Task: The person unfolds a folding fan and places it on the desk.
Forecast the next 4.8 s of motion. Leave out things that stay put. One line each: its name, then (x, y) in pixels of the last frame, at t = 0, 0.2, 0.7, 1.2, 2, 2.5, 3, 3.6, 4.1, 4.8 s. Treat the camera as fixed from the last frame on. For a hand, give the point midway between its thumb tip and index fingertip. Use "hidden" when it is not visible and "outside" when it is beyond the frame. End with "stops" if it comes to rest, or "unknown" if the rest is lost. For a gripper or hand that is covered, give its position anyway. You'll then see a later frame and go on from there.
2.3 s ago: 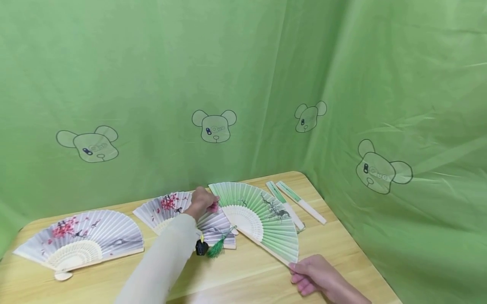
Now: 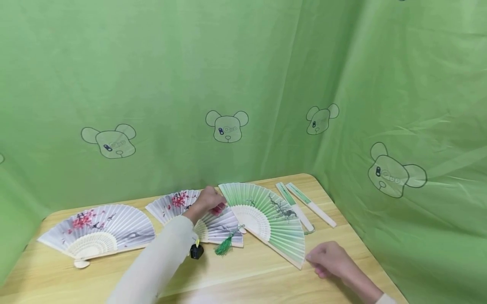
green folding fan with tassel: (294, 207) (294, 207) (294, 207) (294, 207) (294, 206) (294, 205) (295, 205) (298, 203) (304, 198) (304, 197)
left hand: (238, 202) (238, 203) (238, 206) (242, 205) (251, 202) (261, 202) (269, 203) (280, 205) (286, 203) (286, 196)
right hand: (319, 257) (321, 250) (323, 233) (321, 223) (316, 221) (319, 225) (320, 226) (322, 221) (331, 215) (334, 210)

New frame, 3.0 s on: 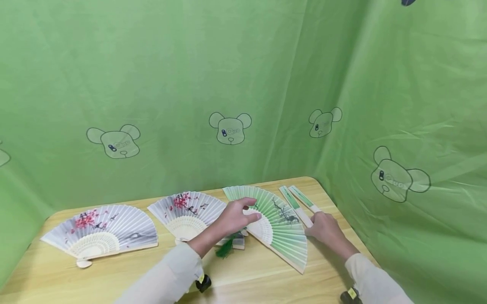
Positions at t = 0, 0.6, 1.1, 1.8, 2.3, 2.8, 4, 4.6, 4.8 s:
green folding fan with tassel: (298, 209) (300, 206) (306, 201) (306, 200) (303, 198) (297, 196) (261, 209) (231, 213) (222, 216)
left hand: (271, 206) (282, 208) (288, 206) (288, 199) (291, 192) (296, 191) (262, 199) (232, 204) (222, 207)
right hand: (323, 230) (325, 224) (333, 219) (336, 214) (337, 214) (331, 214) (293, 229) (265, 231) (256, 234)

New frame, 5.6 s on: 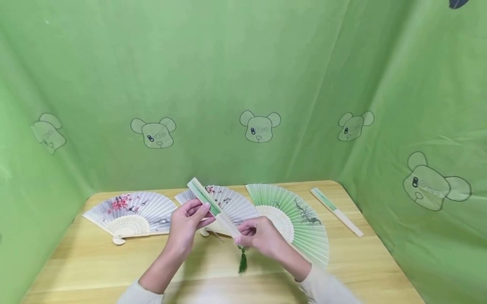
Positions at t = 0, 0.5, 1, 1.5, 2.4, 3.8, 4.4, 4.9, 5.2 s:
green folding fan with tassel: (216, 213) (214, 212) (223, 213) (227, 214) (227, 213) (226, 208) (226, 206) stops
left hand: (220, 203) (220, 208) (229, 207) (234, 205) (233, 205) (230, 206) (228, 207) (226, 208) (224, 209)
right hand: (246, 238) (242, 235) (244, 225) (246, 225) (248, 224) (248, 223) (250, 222) stops

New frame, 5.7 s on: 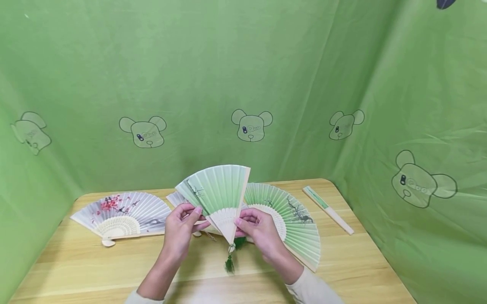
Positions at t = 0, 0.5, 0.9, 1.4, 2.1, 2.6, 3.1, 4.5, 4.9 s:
green folding fan with tassel: (220, 203) (220, 200) (221, 198) (222, 197) (224, 193) (226, 190) (226, 187) (229, 182) (219, 185)
left hand: (212, 208) (210, 209) (208, 209) (206, 209) (204, 209) (202, 210) (200, 210) (198, 207) (185, 204)
right hand: (248, 218) (250, 217) (252, 216) (253, 215) (257, 215) (259, 213) (261, 211) (268, 207) (273, 205)

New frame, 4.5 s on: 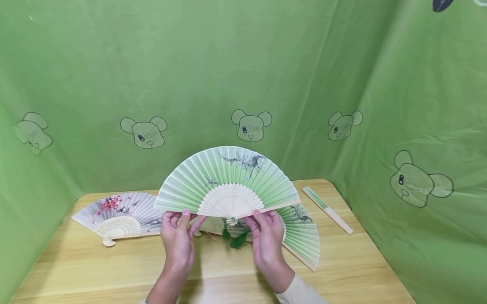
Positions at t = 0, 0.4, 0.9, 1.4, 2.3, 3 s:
green folding fan with tassel: (229, 182) (220, 185) (183, 196) (156, 208) (125, 242) (117, 257)
left hand: (198, 207) (186, 204) (149, 212) (123, 221) (90, 256) (80, 270)
right hand: (268, 207) (273, 205) (263, 214) (240, 230) (206, 270) (198, 285)

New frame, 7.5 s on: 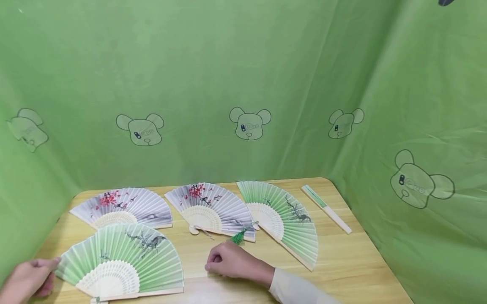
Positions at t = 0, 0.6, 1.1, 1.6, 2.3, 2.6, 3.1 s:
left hand: (75, 264) (83, 248) (94, 243) (98, 237) (111, 235) (118, 235) (130, 230)
right hand: (219, 266) (239, 247) (254, 239) (266, 236) (280, 227) (287, 223) (298, 217)

